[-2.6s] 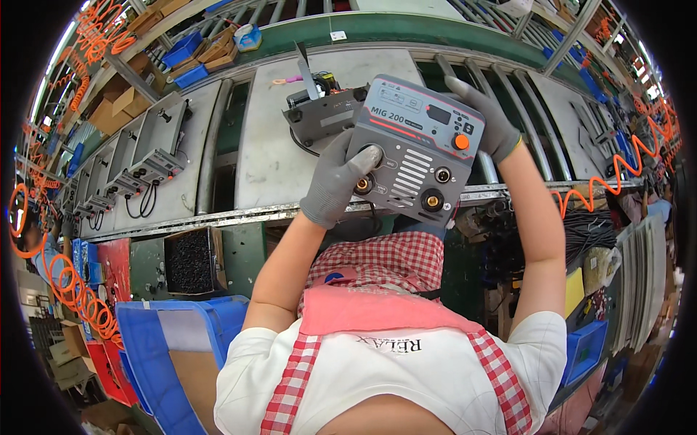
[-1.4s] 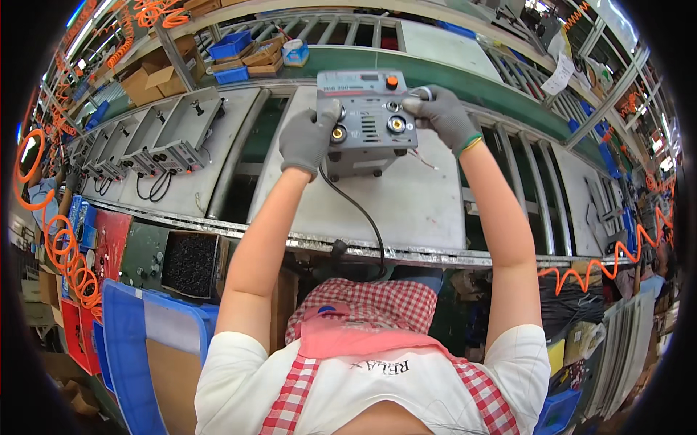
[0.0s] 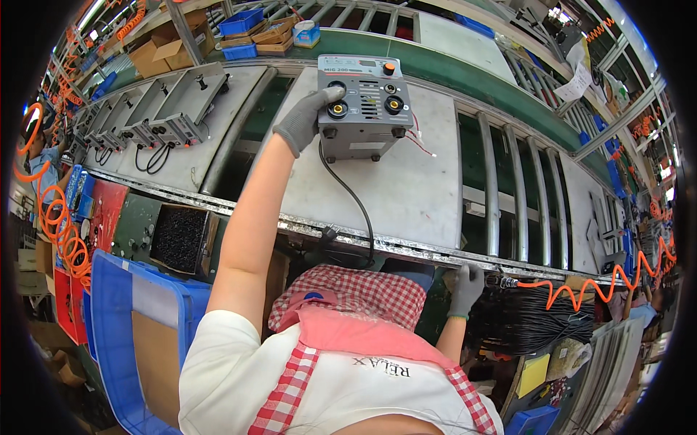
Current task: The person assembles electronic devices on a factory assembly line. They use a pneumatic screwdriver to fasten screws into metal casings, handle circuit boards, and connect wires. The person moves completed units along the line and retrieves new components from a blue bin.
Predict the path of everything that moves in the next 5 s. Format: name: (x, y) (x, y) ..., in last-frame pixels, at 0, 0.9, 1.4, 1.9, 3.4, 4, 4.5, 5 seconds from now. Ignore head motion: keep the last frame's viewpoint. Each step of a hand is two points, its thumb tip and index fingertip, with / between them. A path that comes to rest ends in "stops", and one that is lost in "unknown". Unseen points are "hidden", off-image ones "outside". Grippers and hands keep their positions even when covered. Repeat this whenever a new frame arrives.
silver pneumatic screwdriver: (492, 279) (491, 283) (492, 278) (533, 277) (456, 240) (450, 226) (485, 73) (509, 162)
small black screw: hidden hidden hidden hidden (376, 219) (375, 211) (388, 108) (439, 165)
left hand: (338, 89)/(343, 93) (218, 137)/(207, 129) (183, 226)/(178, 226) (158, 228)/(158, 223) (369, 203)/(377, 205) (363, 208)/(374, 208) (314, 94)/(312, 100) (315, 89)/(319, 93)
right hand: (465, 266)/(465, 265) (485, 283)/(503, 283) (484, 272)/(495, 268) (542, 275)/(541, 259) (450, 236)/(477, 185) (443, 212)/(467, 175) (473, 60)/(463, 40) (511, 152)/(510, 131)

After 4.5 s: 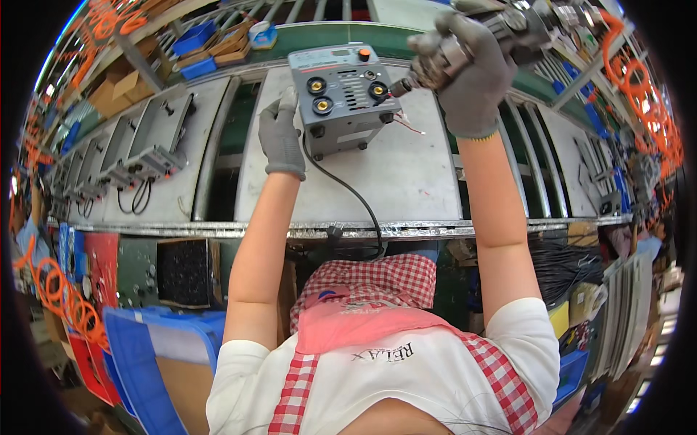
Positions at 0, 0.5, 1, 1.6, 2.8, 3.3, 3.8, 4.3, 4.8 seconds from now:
grey MIG 200 welder front panel: (344, 85) (339, 91) (363, 91) (371, 89) (362, 92) (369, 87) stops
grey metal welder chassis with power cord: (344, 135) (331, 143) (359, 143) (379, 138) (373, 139) (360, 141) stops
silver pneumatic screwdriver: (474, 49) (501, 132) (501, 116) (435, 12) (390, 6) (416, 226) (420, 249) (400, 255) (397, 252)
small black screw: (382, 98) (437, 144) (436, 140) (372, 69) hidden hidden hidden hidden hidden
left hand: (293, 95)/(291, 101) (294, 89)/(297, 92) (323, 94)/(327, 101) (349, 89)/(349, 98) (350, 88)/(349, 100) (407, 206)/(415, 199) (431, 252)/(423, 239) (332, 185)/(342, 180) (332, 187)/(344, 175)
right hand: (462, 38)/(447, 19) (503, 119)/(497, 99) (508, 105)/(495, 81) (407, 1)/outside (366, 4)/outside (393, 229)/(404, 188) (416, 274)/(423, 252) (398, 274)/(398, 269) (391, 267)/(394, 264)

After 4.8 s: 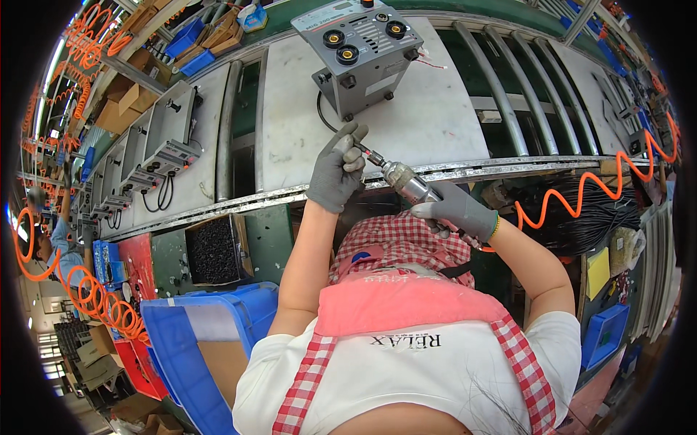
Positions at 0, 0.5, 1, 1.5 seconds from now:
grey metal welder chassis with power cord: (364, 85) (364, 85) (376, 81) (380, 77)
silver pneumatic screwdriver: (420, 194) (424, 154) (418, 147) (415, 144)
small black screw: (358, 146) (362, 87) hidden hidden
left hand: (343, 137)/(353, 124) (308, 69)/(321, 71) (327, 48)/(346, 44) (328, 43)/(347, 42)
right hand: (415, 210)/(419, 208) (418, 154)/(421, 174) (407, 143)/(420, 172) (401, 140)/(416, 167)

